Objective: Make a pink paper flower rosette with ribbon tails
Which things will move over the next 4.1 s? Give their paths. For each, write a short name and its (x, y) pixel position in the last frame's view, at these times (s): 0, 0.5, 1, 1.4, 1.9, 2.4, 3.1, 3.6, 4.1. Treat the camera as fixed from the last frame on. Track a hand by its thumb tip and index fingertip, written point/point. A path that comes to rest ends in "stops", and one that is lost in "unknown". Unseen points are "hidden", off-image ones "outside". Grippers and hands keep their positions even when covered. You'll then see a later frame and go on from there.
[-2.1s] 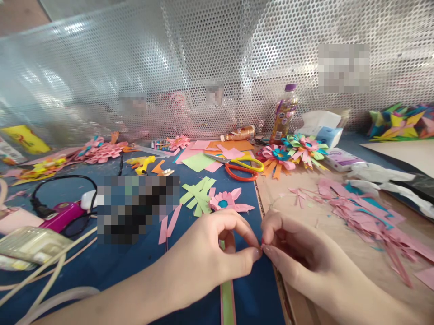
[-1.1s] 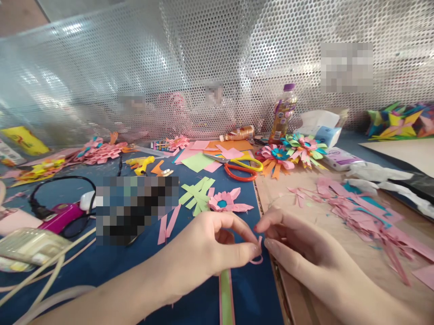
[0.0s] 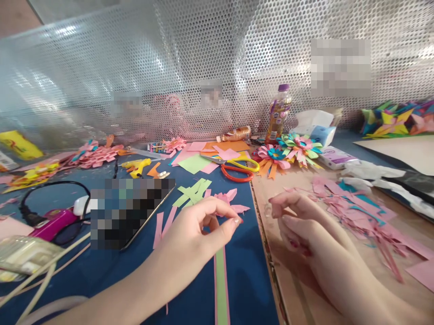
thin pink paper strip: (269, 211) (266, 214) (257, 252) (248, 254) (250, 280) (261, 298) (260, 300) (261, 297) hidden
left hand: (238, 220)/(239, 222) (254, 240)/(247, 210) (267, 247)/(268, 252) (259, 242)/(264, 257) (256, 266)/(265, 284) (260, 321)/outside (261, 321)/outside (261, 319)/outside (262, 317)/outside
right hand: (282, 214)/(272, 212) (285, 229)/(271, 220) (281, 232)/(269, 230) (287, 217)/(277, 213) (259, 248)/(248, 243) (268, 302)/(255, 293) (267, 292)/(256, 299) (264, 310)/(259, 299) (261, 297)/(259, 298)

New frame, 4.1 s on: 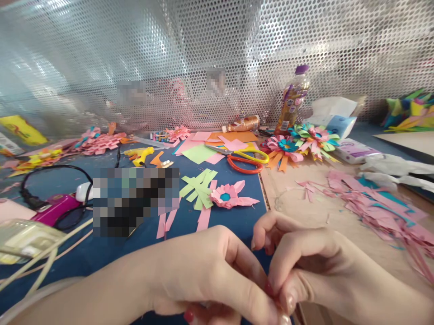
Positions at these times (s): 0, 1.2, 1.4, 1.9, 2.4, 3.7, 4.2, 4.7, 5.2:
thin pink paper strip: hidden (263, 309) (263, 312) (275, 265) (264, 240) (264, 218) (261, 224) (262, 232) (263, 232)
left hand: (281, 324)/outside (280, 300)/(286, 322) (276, 303)/(284, 322) (279, 283)/(280, 303) (262, 223)/(267, 253) (272, 227)/(265, 230) (267, 240)/(263, 248) (273, 248)/(265, 256) (271, 250)/(263, 259)
right hand: (282, 302)/(280, 303) (279, 252)/(299, 288) (269, 266)/(294, 297) (286, 222)/(295, 258) (275, 235)/(283, 258) (268, 232)/(264, 250) (275, 218)/(266, 220) (271, 226)/(262, 228) (271, 222)/(258, 225)

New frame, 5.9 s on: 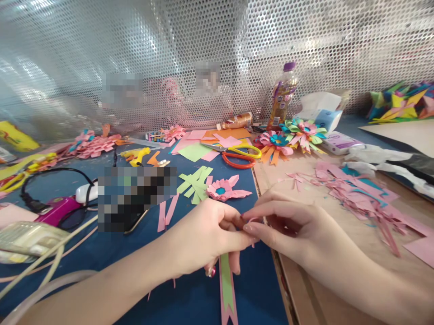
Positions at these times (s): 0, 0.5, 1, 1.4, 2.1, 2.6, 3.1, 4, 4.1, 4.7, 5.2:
thin pink paper strip: (252, 226) (250, 228) (251, 226) (256, 213) (263, 216) (263, 222) (260, 213) (259, 216) (259, 217) (263, 217) (261, 209)
left hand: (260, 236)/(253, 246) (258, 236)/(249, 247) (256, 235)/(248, 246) (266, 216)/(255, 231) (265, 226)/(260, 238) (271, 222)/(260, 240) (267, 218)/(260, 231) (266, 221)/(258, 234) (266, 222)/(259, 235) (275, 228)/(271, 238) (218, 194)/(216, 197)
right hand: (248, 225)/(243, 229) (251, 220)/(242, 228) (245, 222)/(240, 226) (253, 212)/(245, 213) (257, 215)/(251, 218) (258, 212)/(260, 228) (261, 197)/(260, 215) (261, 200)/(260, 219) (260, 203)/(262, 221) (260, 201)/(264, 220) (259, 191)/(265, 213)

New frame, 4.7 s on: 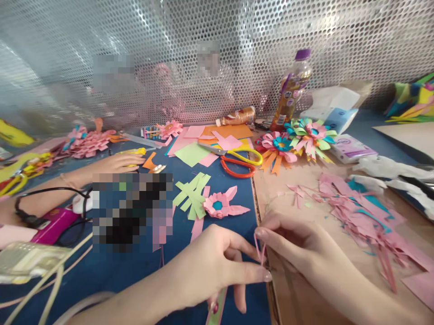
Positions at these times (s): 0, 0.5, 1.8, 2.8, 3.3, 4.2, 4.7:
thin pink paper strip: (260, 247) (259, 237) hidden hidden (220, 191) stops
green and pink ribbon tail: (217, 309) (217, 309) (217, 309) (217, 309) (217, 309) (217, 309) (212, 291)
pink paper ribbon tail: (197, 229) (197, 229) (197, 229) (200, 241) (214, 282) hidden hidden
pink paper ribbon tail: hidden hidden hidden (194, 228) (196, 232) (203, 251) (203, 252)
left hand: (272, 270)/(267, 269) (215, 217)/(213, 216) (177, 204)/(186, 203) (184, 203)/(199, 184) (199, 211)/(208, 183) (205, 265)/(221, 205) (198, 254)/(219, 202)
right hand: (258, 233)/(261, 251) (258, 222)/(263, 242) (210, 197)/(202, 198) (219, 221)/(207, 217) (215, 267)/(202, 250) unknown

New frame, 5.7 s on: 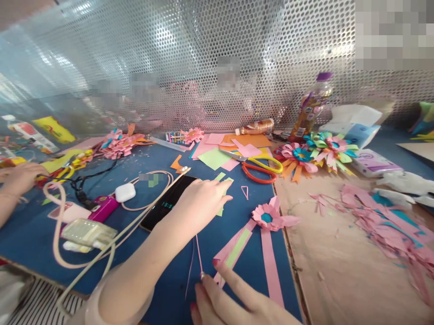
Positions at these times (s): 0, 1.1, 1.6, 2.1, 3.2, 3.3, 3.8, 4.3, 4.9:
thin pink paper strip: (199, 255) hidden hidden (196, 296) (239, 211) (244, 205) (250, 201) (257, 223) (253, 216)
left hand: (232, 197)/(234, 184) (232, 196)/(230, 190) (231, 198)/(231, 189) (238, 195)/(238, 190) (244, 197)/(242, 201) (244, 200)/(242, 200) (247, 210)/(246, 209) (257, 226)/(255, 226) (252, 225)/(250, 223)

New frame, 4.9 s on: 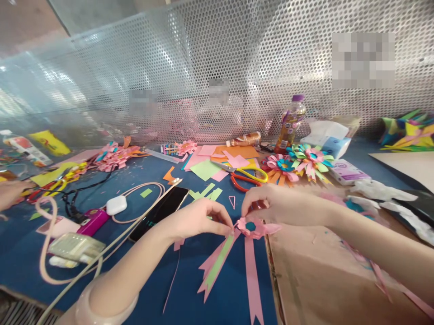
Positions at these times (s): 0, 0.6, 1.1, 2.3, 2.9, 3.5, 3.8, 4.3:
thin pink paper strip: (234, 226) (234, 205) (234, 211) (231, 200) (229, 198) (231, 193) (230, 190) (229, 188)
left hand: (233, 234)/(233, 232) (230, 215)/(231, 209) (229, 217)/(231, 215) (232, 207)/(229, 205) (227, 201)/(224, 201) (229, 199)/(229, 195) stops
right hand: (252, 215)/(246, 223) (240, 209)/(241, 210) (244, 218)/(241, 220) (233, 198)/(234, 204) (233, 204)/(232, 209) (234, 203)/(232, 210) (235, 200)/(232, 208) (235, 200)/(228, 203)

